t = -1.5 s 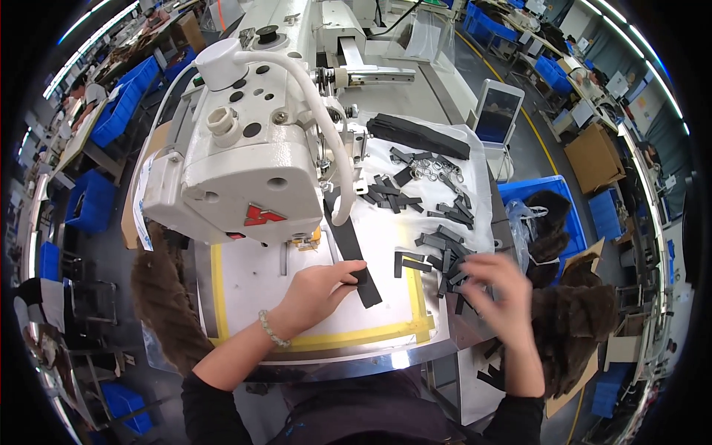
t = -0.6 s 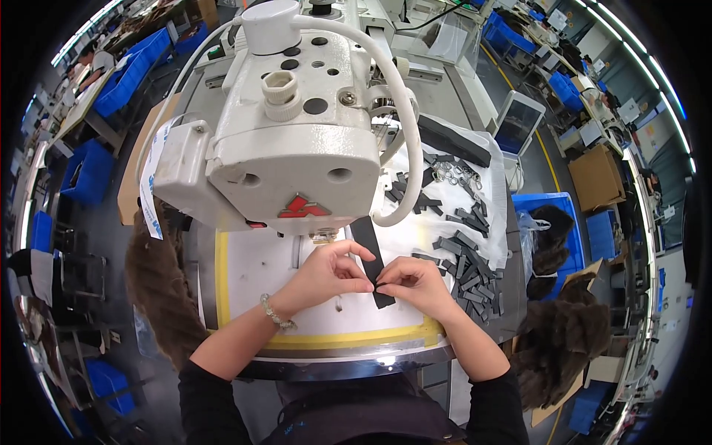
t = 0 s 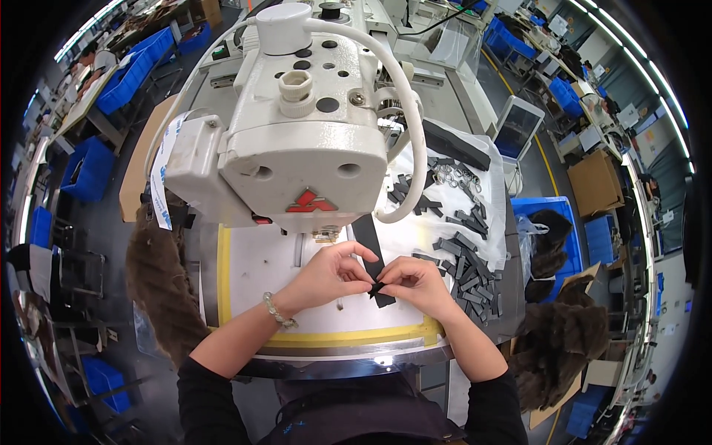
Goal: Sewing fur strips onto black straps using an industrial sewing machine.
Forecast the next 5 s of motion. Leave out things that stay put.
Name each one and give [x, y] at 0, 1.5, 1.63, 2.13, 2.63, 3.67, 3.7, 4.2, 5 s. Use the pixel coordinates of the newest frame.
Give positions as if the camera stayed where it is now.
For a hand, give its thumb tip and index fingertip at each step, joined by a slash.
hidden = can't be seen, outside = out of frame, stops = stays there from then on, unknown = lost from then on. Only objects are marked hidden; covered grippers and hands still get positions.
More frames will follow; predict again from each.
long black strap: hidden [372, 273] [364, 274] [338, 276] [330, 276] [329, 264] [329, 261] [329, 243] [333, 241]
left hand: [368, 287]/[372, 264] [351, 349]/[365, 339] [343, 344]/[359, 335] [329, 340]/[341, 335] [333, 347]/[344, 343] [317, 305]/[329, 297] [315, 297]/[327, 289] [323, 270]/[329, 257] [332, 278]/[337, 254]
right hand: [380, 292]/[382, 285] [394, 230]/[384, 213] [393, 234]/[382, 213] [351, 318]/[328, 298] [358, 315]/[330, 295] [344, 283]/[324, 254] [343, 279]/[323, 251] [359, 277]/[351, 252] [361, 279]/[352, 253]

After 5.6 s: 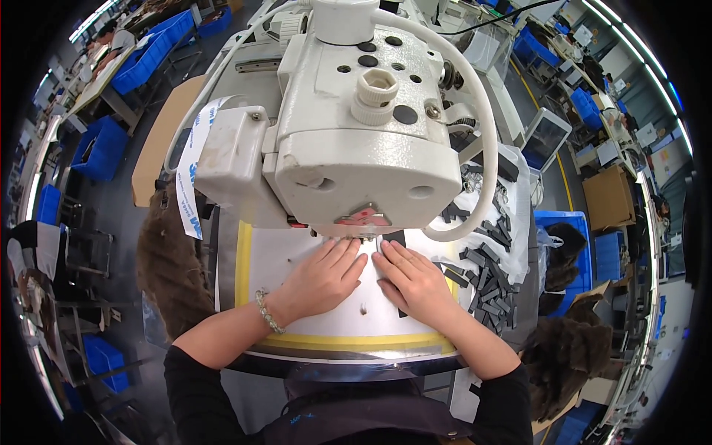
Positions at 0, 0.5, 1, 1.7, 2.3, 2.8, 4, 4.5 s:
bundle of brown fur strips: [564, 246] [564, 246] [564, 246] [564, 246] [564, 246] [554, 258] [641, 240] [601, 369]
left hand: [355, 282]/[361, 255] [355, 282]/[362, 256] [355, 281]/[361, 256] [354, 282]/[361, 257] [336, 298]/[351, 296] [319, 301]/[344, 292] [357, 317]/[384, 313] [541, 408]/[635, 351]
right hand: [384, 282]/[379, 256] [384, 284]/[378, 258] [383, 283]/[378, 258] [392, 279]/[389, 254] [564, 246]/[569, 242] [529, 271]/[555, 287] [665, 274]/[659, 255] [612, 407]/[624, 372]

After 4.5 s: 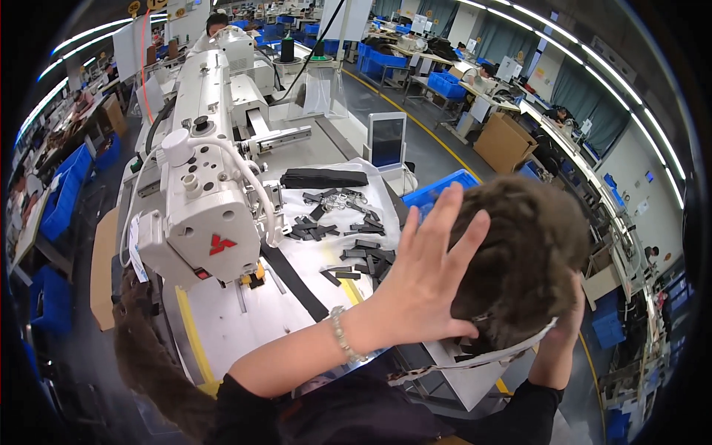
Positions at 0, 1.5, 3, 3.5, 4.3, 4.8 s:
bundle of brown fur strips: [512, 256] [161, 368] [146, 344] stops
brown fur strip: hidden hidden [295, 350] [283, 341] stops
left hand: [471, 320]/[477, 209] [142, 360]/[100, 334] [268, 333]/[278, 310] [255, 331]/[258, 312] [259, 320]/[259, 306] [262, 323]/[263, 310]
right hand: [564, 272]/[554, 242] [479, 184]/[485, 185] [304, 324]/[280, 308] [302, 316]/[279, 307] [298, 313]/[275, 302] [298, 313]/[282, 304]

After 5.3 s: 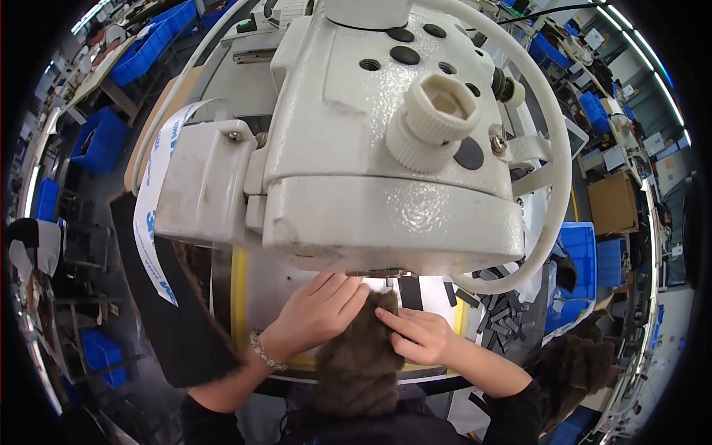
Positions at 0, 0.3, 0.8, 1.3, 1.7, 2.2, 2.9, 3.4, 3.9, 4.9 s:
left hand: [349, 303]/[360, 285] [355, 302]/[367, 276] [355, 303]/[367, 274] [341, 318]/[363, 302] [340, 318]/[344, 305] [345, 320]/[351, 304] [349, 317]/[353, 304] [345, 319]/[350, 308] [340, 285]/[346, 276] [332, 279]/[336, 277]
right hand: [393, 334]/[401, 336] [392, 334]/[402, 337] [391, 330]/[401, 335] [391, 337]/[392, 330] [394, 329]/[388, 313] [385, 327]/[385, 321] [382, 327]/[384, 323] [387, 326]/[387, 322] [383, 294]/[384, 292] [388, 290]/[382, 283]

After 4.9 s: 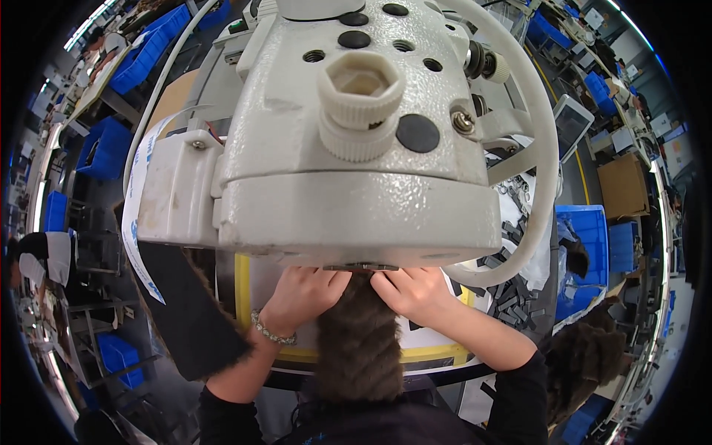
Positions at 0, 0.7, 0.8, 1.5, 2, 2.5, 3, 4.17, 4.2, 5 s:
left hand: [334, 271]/[338, 269] [336, 274]/[340, 265] [336, 274]/[338, 269] [338, 274]/[343, 266] [335, 273]/[339, 260] [336, 273]/[340, 260] [335, 275]/[335, 270] [353, 280]/[363, 257] [348, 280]/[357, 256] [336, 280]/[340, 255]
right hand: [391, 280]/[384, 274] [392, 276]/[384, 267] [393, 278]/[387, 274] [397, 279]/[390, 270] [394, 276]/[386, 264] [395, 276]/[387, 263] [395, 279]/[390, 269] [376, 304]/[368, 285] stops

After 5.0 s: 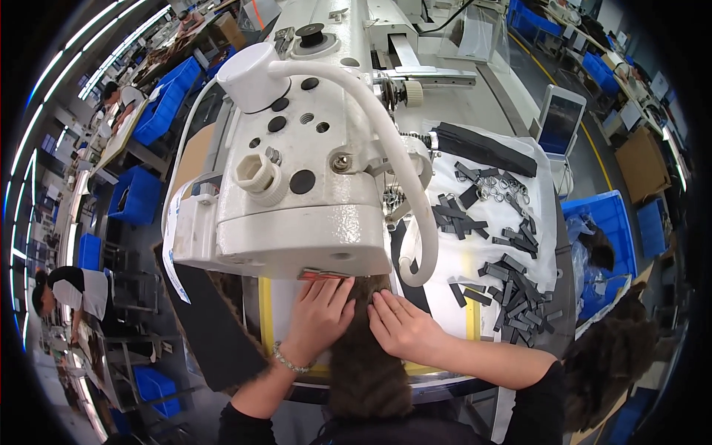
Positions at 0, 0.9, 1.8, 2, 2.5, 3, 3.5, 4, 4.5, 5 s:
black tab with metal ring: hidden hidden hidden hidden hidden hidden hidden hidden [519, 204] [510, 190]
left hand: [349, 303]/[350, 279] [349, 302]/[347, 285] [353, 303]/[351, 289] [367, 316]/[369, 300] [369, 318]/[372, 300] [377, 337]/[384, 314] [372, 369]/[375, 362] [373, 340]/[376, 333] stops

